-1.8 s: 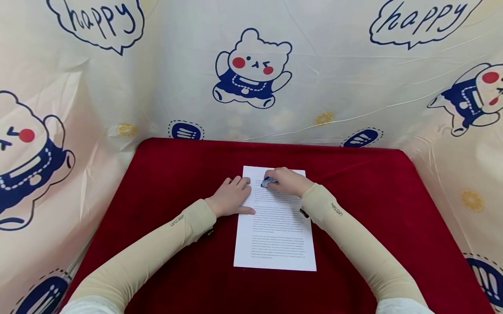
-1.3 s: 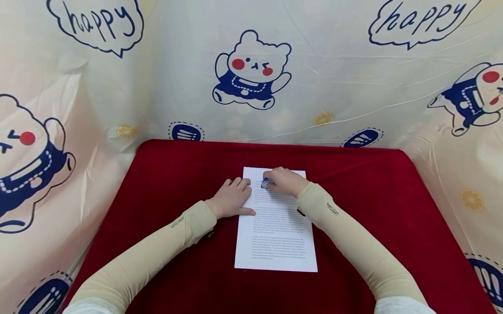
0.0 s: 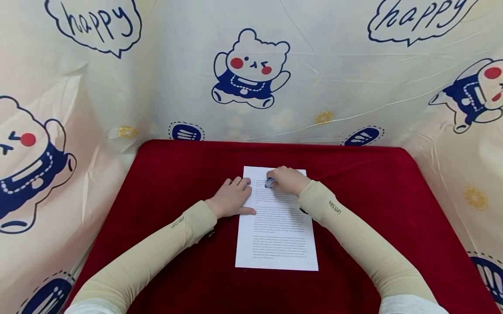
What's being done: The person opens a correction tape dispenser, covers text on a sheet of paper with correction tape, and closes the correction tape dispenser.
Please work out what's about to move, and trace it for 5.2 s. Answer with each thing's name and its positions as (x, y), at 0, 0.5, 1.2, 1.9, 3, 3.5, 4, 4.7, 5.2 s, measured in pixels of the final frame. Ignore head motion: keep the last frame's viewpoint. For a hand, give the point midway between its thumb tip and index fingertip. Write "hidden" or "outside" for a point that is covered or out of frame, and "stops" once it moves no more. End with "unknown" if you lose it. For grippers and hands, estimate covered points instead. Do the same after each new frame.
blue correction tape dispenser: (270, 182) (274, 182) (281, 182) (290, 183) (300, 183) (302, 183) (296, 181) (268, 184) (262, 185)
left hand: (244, 204) (243, 204) (244, 204) (244, 204) (244, 204) (244, 204) (233, 219) stops
right hand: (262, 184) (265, 185) (273, 185) (281, 186) (292, 186) (294, 187) (287, 184) (259, 187) (253, 186)

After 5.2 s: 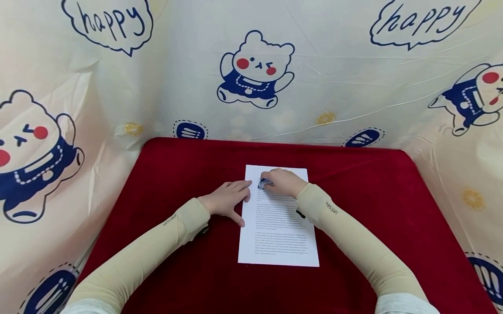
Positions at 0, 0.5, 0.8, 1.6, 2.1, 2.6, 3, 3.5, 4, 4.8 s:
blue correction tape dispenser: (264, 183) (262, 184) (262, 184) (269, 184) (274, 185) (275, 180) (280, 176) (279, 181) (281, 183) (269, 186)
right hand: (255, 185) (256, 185) (257, 185) (263, 186) (267, 187) (266, 184) (271, 179) (269, 185) (272, 187) (260, 189)

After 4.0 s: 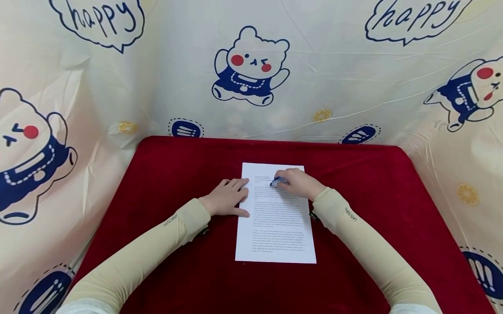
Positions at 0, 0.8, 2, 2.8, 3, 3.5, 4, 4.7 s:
blue correction tape dispenser: (277, 181) (266, 184) (262, 185) (266, 186) (264, 186) (262, 186) (263, 186) (267, 186)
right hand: (268, 185) (257, 187) (257, 187) (259, 188) stops

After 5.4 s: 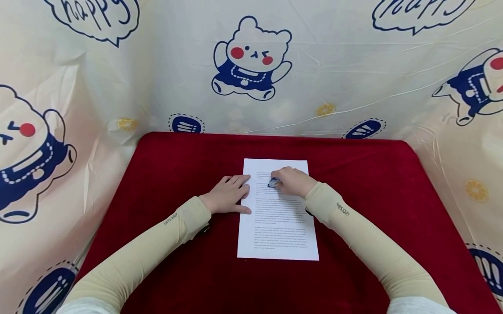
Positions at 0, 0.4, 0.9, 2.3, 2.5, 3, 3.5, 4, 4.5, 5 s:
blue correction tape dispenser: (273, 182) (271, 180) (270, 177) (265, 181) (266, 181) (271, 182) (275, 182) (279, 182) (284, 182) (289, 182)
right hand: (268, 185) (265, 183) (262, 179) (257, 184) (258, 184) (263, 185) (267, 185) (272, 185) (277, 186) (281, 186)

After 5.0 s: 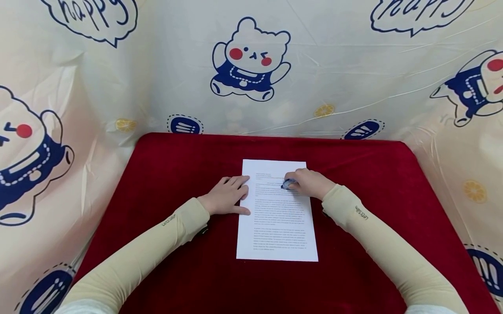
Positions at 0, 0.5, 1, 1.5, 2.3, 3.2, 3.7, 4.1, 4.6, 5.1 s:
blue correction tape dispenser: (288, 183) (293, 183) (296, 184) (301, 184) (306, 184) (300, 180) (281, 179) (276, 182) (273, 183) (266, 183)
right hand: (280, 187) (285, 187) (288, 187) (293, 187) (298, 187) (291, 183) (271, 183) (267, 186) (264, 186) (258, 186)

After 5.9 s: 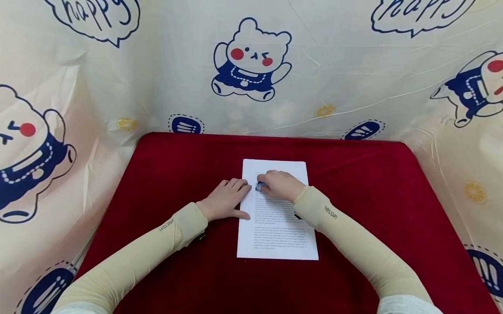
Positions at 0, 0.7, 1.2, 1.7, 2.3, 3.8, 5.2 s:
blue correction tape dispenser: (260, 186) (262, 186) (265, 186) (269, 186) (277, 186) (295, 187) (309, 187)
right hand: (254, 188) (255, 187) (259, 188) (263, 189) (270, 189) (288, 190) (301, 190)

